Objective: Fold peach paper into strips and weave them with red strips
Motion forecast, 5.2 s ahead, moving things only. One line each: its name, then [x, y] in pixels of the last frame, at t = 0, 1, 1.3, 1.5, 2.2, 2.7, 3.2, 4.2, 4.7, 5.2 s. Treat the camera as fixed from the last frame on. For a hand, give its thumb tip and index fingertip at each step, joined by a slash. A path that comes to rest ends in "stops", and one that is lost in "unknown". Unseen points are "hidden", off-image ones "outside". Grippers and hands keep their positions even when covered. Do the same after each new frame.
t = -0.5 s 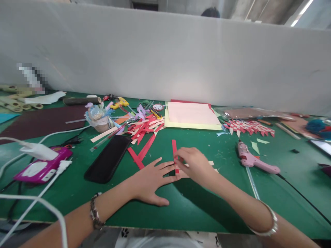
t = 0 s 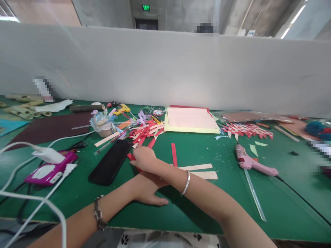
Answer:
folded red paper strip: [131, 157] [221, 151] [201, 164] [193, 174] [188, 177] [191, 163] [195, 178] [195, 177] [196, 176] [192, 173]
wider folded peach paper strip: [201, 176] [201, 176] [201, 176] [187, 175] [184, 174] [185, 175] [192, 173] [189, 174] [189, 174] [196, 174]
left hand: [166, 205]/[178, 182] [180, 182]/[179, 176] [180, 180]/[180, 176] [181, 179]/[180, 177] [179, 174]/[179, 176] [186, 183]/[179, 177] [187, 185]/[178, 178] [187, 186]/[178, 177] [186, 185]/[178, 178] [188, 188]/[178, 178]
right hand: [131, 163]/[134, 158] [223, 147]/[219, 148] [206, 175]/[201, 180] [199, 182]/[193, 185] [190, 181]/[185, 181] [190, 179]/[190, 181] [203, 179]/[205, 186] [207, 168]/[202, 168] [207, 167]/[207, 170] [196, 161]/[198, 163]

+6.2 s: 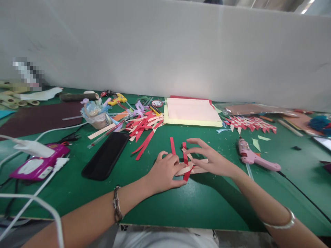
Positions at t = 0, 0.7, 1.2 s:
folded red paper strip: [186, 163] [186, 163] [187, 171]
right hand: [193, 160]/[185, 157] [194, 174]/[190, 168] [195, 170]/[191, 169]

